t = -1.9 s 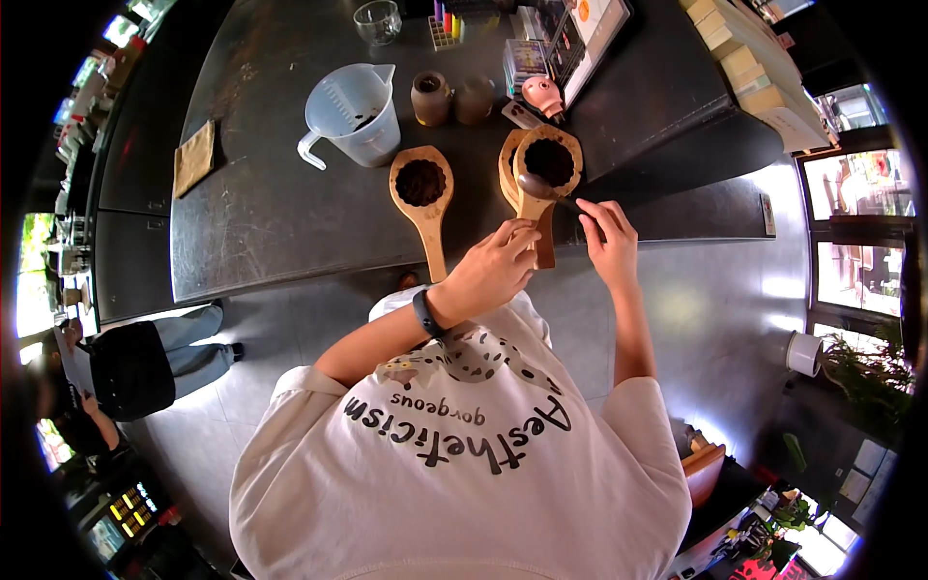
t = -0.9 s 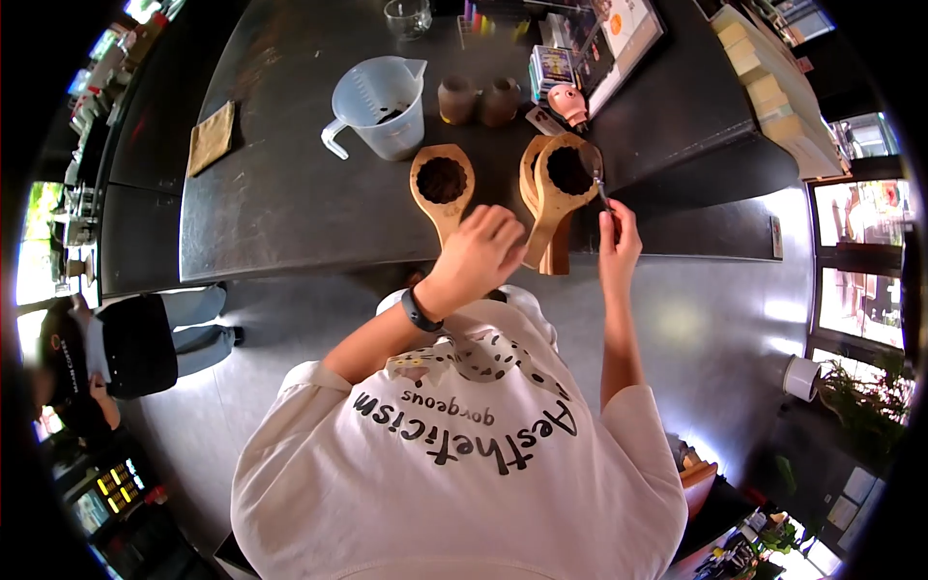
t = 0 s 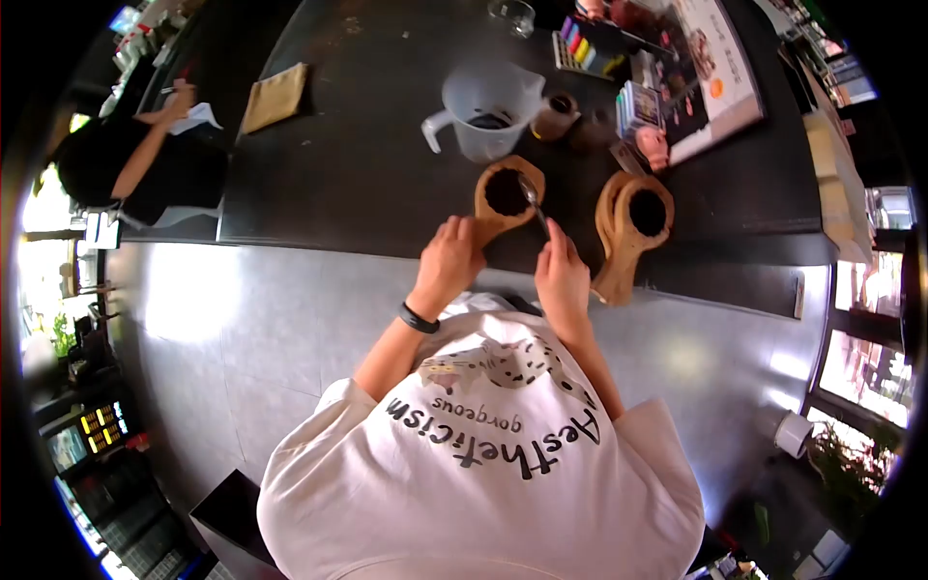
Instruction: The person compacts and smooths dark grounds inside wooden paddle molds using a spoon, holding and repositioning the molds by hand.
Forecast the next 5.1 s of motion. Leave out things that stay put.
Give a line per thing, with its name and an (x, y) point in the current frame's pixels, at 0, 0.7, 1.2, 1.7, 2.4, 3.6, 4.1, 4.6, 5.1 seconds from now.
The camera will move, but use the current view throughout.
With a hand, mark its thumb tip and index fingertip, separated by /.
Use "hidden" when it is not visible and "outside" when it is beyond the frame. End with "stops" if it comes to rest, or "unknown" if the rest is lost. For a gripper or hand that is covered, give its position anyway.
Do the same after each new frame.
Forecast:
metal spoon: (536, 207) (519, 196) (540, 205) (523, 195) (526, 210) (516, 198) (517, 206) (527, 204) (525, 205)
right hand: (545, 246)/(550, 220) (530, 233)/(533, 218) (547, 241)/(553, 224) (532, 230)/(534, 214) (537, 242)/(539, 225) (524, 231)/(527, 215) (526, 241)/(528, 226) (536, 240)/(537, 224) (537, 237)/(537, 221)

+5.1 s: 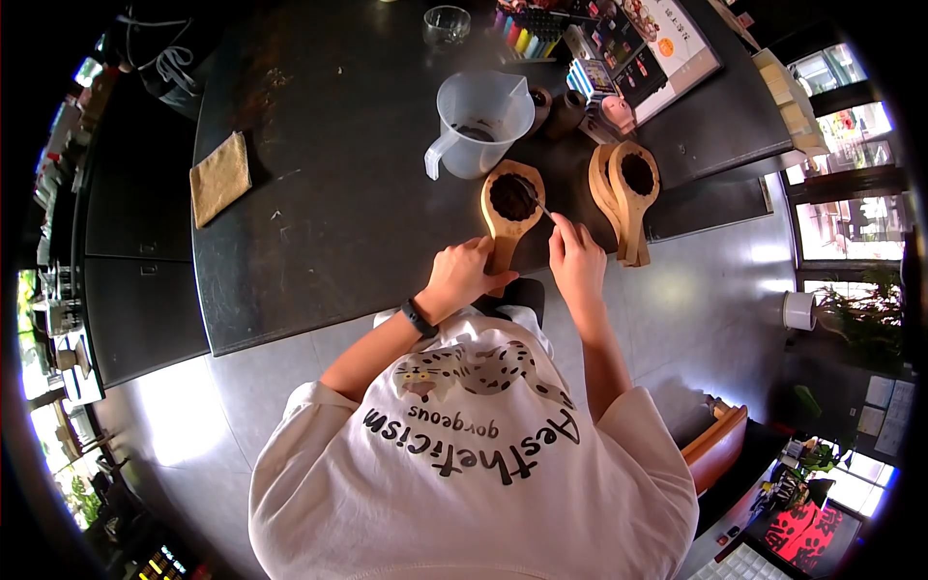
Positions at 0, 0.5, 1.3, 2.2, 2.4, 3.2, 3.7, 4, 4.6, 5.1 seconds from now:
metal spoon: (538, 204) (535, 202) (525, 211) (520, 212) (518, 214) (531, 217) (524, 221) (537, 211) stops
right hand: (559, 231)/(555, 216) (556, 231)/(553, 215) (543, 238)/(542, 222) (539, 240)/(539, 225) (536, 242)/(536, 227) (553, 245)/(551, 233) (542, 245)/(540, 231) (557, 238)/(556, 226) stops

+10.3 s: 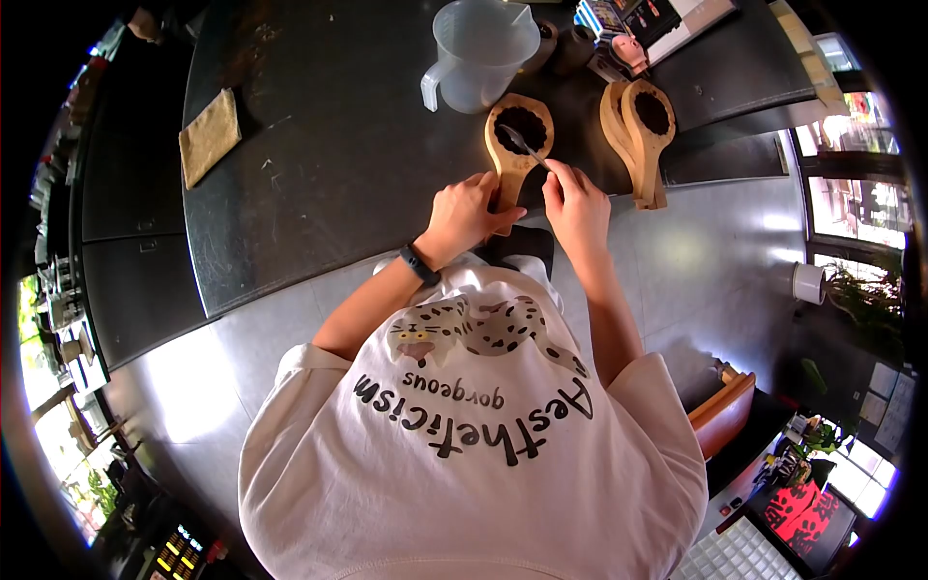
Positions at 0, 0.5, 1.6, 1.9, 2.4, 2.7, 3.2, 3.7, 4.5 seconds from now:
metal spoon: (531, 151) (533, 149) (548, 143) (549, 140) (562, 137) (547, 150) (540, 151) (650, 178) (714, 190)
wooden paddle mold: (516, 151) (516, 149) (515, 150) (515, 150) (517, 149) (517, 150) (518, 149) (526, 143) (542, 152)
left hand: (522, 213)/(490, 201) (522, 213)/(490, 199) (520, 214)/(489, 200) (521, 214)/(492, 197) (521, 213)/(489, 199) (520, 210)/(489, 199) (522, 203)/(492, 194) (538, 194)/(513, 187) (638, 184)/(637, 192)
right hand: (552, 177)/(550, 163) (554, 175)/(553, 163) (570, 171)/(568, 156) (572, 166)/(569, 152) (580, 171)/(583, 158) (557, 183)/(562, 178) (555, 188)/(561, 184) (640, 208)/(653, 202) (705, 223)/(711, 219)

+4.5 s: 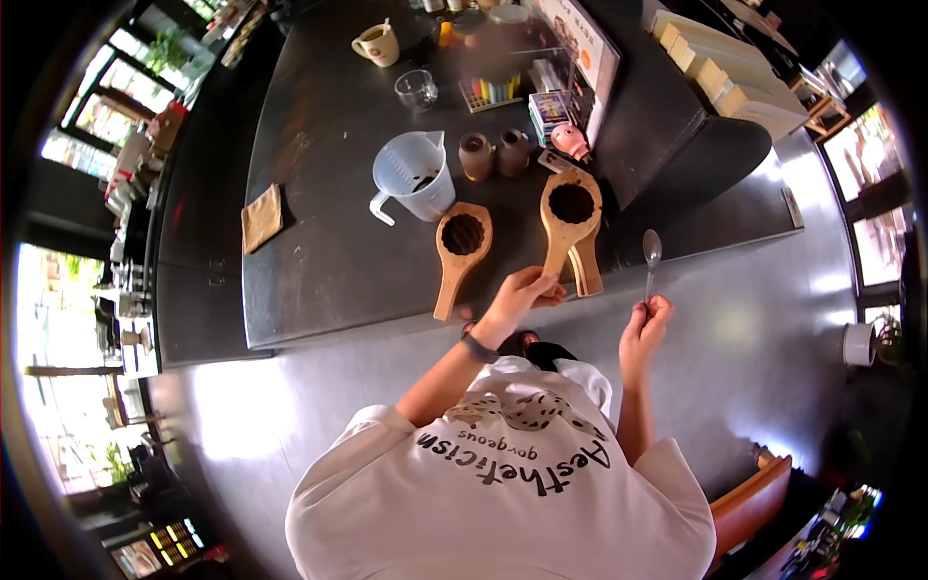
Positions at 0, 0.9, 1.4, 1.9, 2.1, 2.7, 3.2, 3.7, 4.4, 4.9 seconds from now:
metal spoon: (651, 267) (608, 233) (575, 241) (496, 273) (477, 271) (464, 267) (474, 229) stops
wooden paddle mold: (567, 222) (454, 251) (456, 251) (443, 257) (440, 271) (439, 284) stops
wooden paddle mold: (584, 255) (584, 255) (529, 210) (409, 242) (378, 252) (342, 269) (347, 276) (344, 277) (349, 271) (352, 275)
left hand: (550, 273)/(558, 280) (428, 296)/(442, 303) (453, 302)/(430, 304) (439, 297)/(423, 304) (443, 301)/(431, 311) (489, 317)/(474, 316) (487, 301)/(495, 300) stops
right hand: (641, 303)/(648, 298) (600, 257)/(609, 256) (573, 262)/(594, 257) (509, 294)/(523, 282) (489, 289)/(503, 279) (473, 286)/(489, 274) (499, 241)/(499, 235) (499, 240)/(495, 230) stops

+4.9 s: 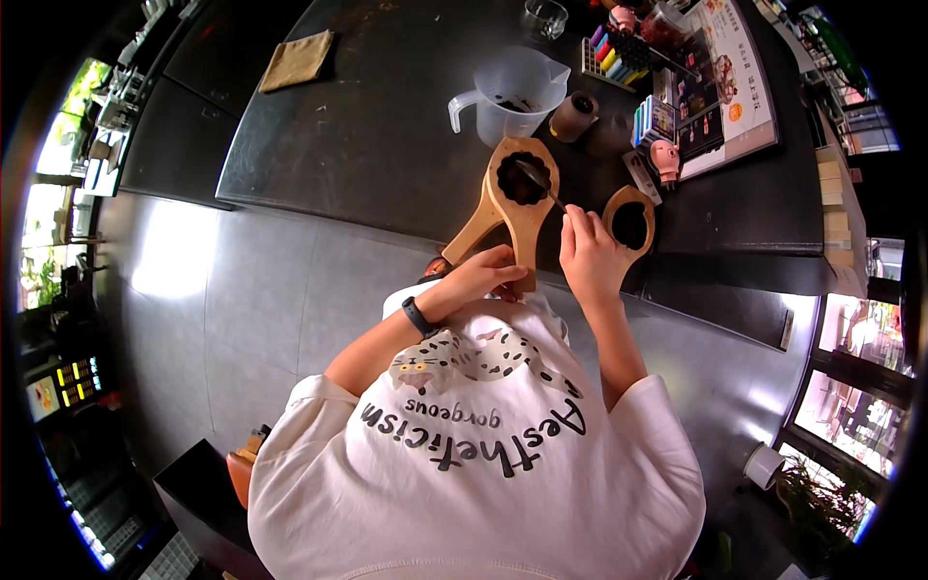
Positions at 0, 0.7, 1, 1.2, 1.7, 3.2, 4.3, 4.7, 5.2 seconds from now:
metal spoon: (548, 193) (541, 196) (537, 203) (534, 201) (533, 206) (542, 192) (554, 185) (539, 194) (541, 199)
right hand: (569, 219)/(569, 208) (561, 227)/(564, 216) (558, 231)/(559, 218) (557, 233)/(558, 218) (553, 238)/(553, 221) (563, 225)/(564, 212) (576, 216)/(575, 208) (563, 226)/(563, 212) (562, 228)/(562, 214)

